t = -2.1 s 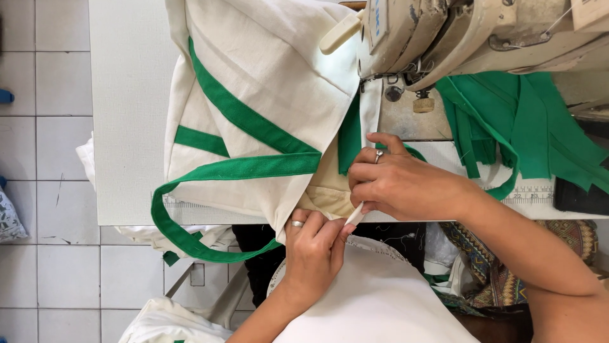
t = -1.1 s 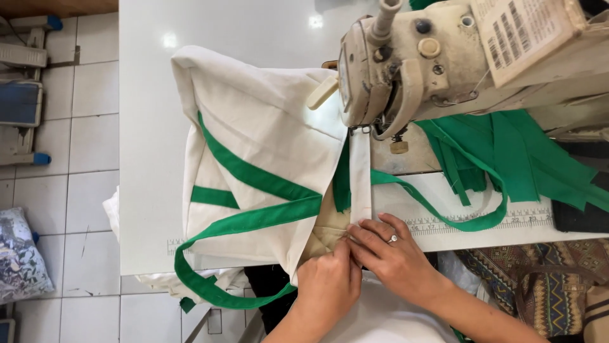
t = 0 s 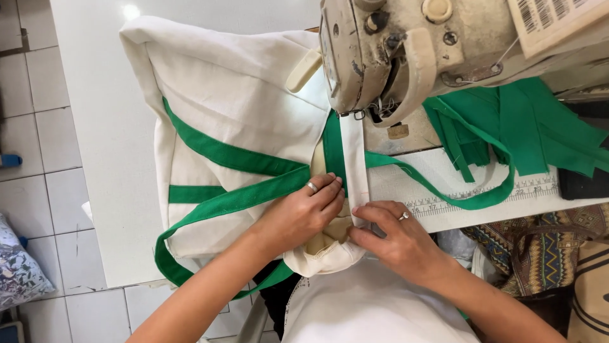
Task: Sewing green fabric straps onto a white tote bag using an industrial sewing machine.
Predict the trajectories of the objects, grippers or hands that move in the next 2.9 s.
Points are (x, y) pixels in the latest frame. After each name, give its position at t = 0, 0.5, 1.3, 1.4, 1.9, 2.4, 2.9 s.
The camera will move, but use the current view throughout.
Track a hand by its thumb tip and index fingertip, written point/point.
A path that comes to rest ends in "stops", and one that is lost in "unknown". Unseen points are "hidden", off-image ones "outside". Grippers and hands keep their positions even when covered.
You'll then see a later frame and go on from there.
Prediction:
left hand: (330, 204)/(343, 192) (332, 201)/(341, 199) (334, 198)/(336, 181) (334, 197)/(338, 180) (336, 181)/(338, 181) (338, 177)/(339, 175) (335, 176)/(332, 178)
right hand: (357, 226)/(355, 231) (349, 233)/(355, 227) (368, 178)/(360, 169) (368, 176)/(358, 168) (344, 192)/(346, 179) (349, 178)/(350, 178) (349, 182)/(349, 179)

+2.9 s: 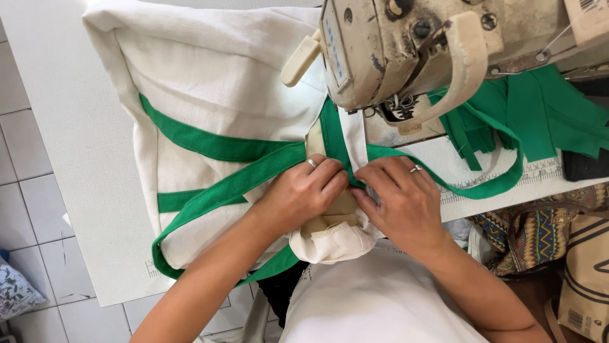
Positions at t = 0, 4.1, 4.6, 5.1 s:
white tote bag with green straps: (244, 135) (178, 248) (196, 218) (216, 184)

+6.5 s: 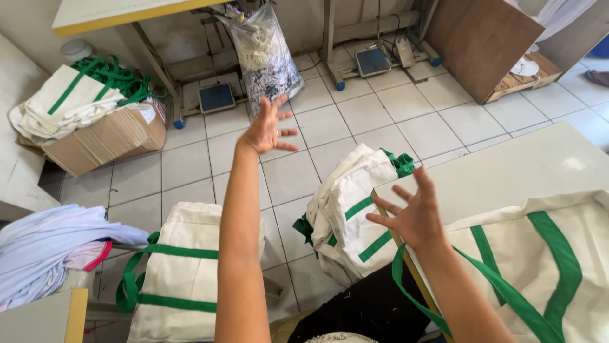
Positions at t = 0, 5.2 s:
left hand: (261, 94)/(286, 96) (487, 333)/(463, 329)
right hand: (426, 167)/(416, 173) outside

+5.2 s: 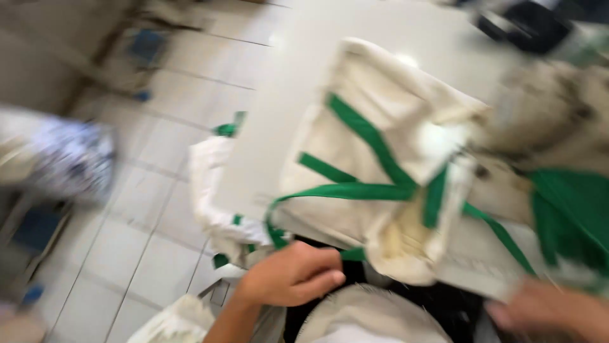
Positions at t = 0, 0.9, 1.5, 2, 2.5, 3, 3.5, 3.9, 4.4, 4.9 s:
white tote bag with green straps: (379, 157) (391, 142) (387, 140) (393, 138) (388, 139) (379, 148) (378, 149) (377, 148) (389, 147) (391, 147)
left hand: (343, 277)/(330, 282) (424, 214)/(430, 201) (435, 201)/(431, 200) (446, 198)/(433, 201) (443, 200)/(437, 201) (441, 200)/(428, 206) (433, 202)/(424, 209) (428, 205)/(413, 214) (428, 218)/(429, 219) (426, 220)/(435, 219)
right hand: (502, 326)/(482, 292) (458, 215)/(453, 206) (441, 221)/(452, 207) (439, 218)/(448, 205) (445, 214)/(445, 211) (439, 218)/(443, 213) (447, 219)/(442, 229) (440, 224)/(435, 232) (472, 227)/(466, 217) (453, 234)/(449, 226)

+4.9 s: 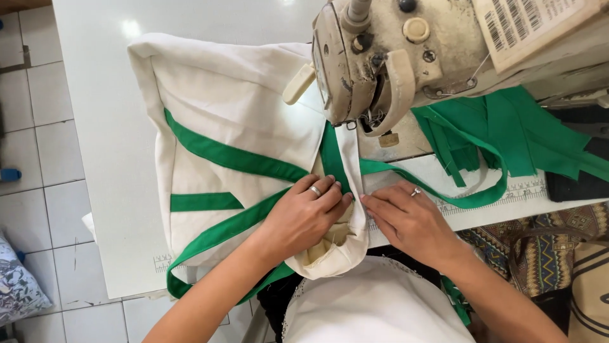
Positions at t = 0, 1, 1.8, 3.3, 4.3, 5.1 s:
white tote bag with green straps: (255, 160) (252, 156) (255, 156) (247, 150) stops
left hand: (338, 207)/(349, 197) (342, 197)/(349, 192) (356, 207)/(352, 202) (326, 214)/(343, 195) (337, 208)/(343, 199) (325, 222)/(343, 193)
right hand: (369, 208)/(361, 203) (364, 218)/(352, 209) (367, 225)/(358, 213) (355, 217)/(344, 203) (356, 219)/(345, 206) (356, 217)/(344, 197)

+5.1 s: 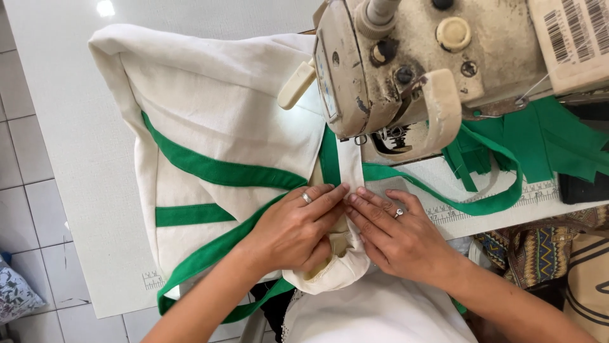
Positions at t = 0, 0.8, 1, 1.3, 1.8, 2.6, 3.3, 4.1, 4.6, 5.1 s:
white tote bag with green straps: (240, 162) (239, 152) (236, 144) (234, 132) (233, 131) (232, 113) (228, 95) (226, 86) (214, 96) (226, 87)
left hand: (328, 237)/(347, 203) (333, 224)/(349, 190) (324, 214)/(351, 176) (321, 201)/(348, 163) (322, 202)/(343, 166) (315, 178)/(336, 147) (313, 173)/(336, 141) (307, 165)/(338, 142) (307, 167)/(336, 146) (305, 168)/(295, 156)
right hand: (363, 230)/(348, 208) (365, 214)/(349, 195) (363, 203)/(344, 190) (364, 191)/(341, 176) (353, 169)/(346, 149) (347, 160)/(359, 131) (340, 144)/(364, 96) (435, 145)/(445, 136) (466, 163)/(471, 147) (371, 157)/(347, 127)

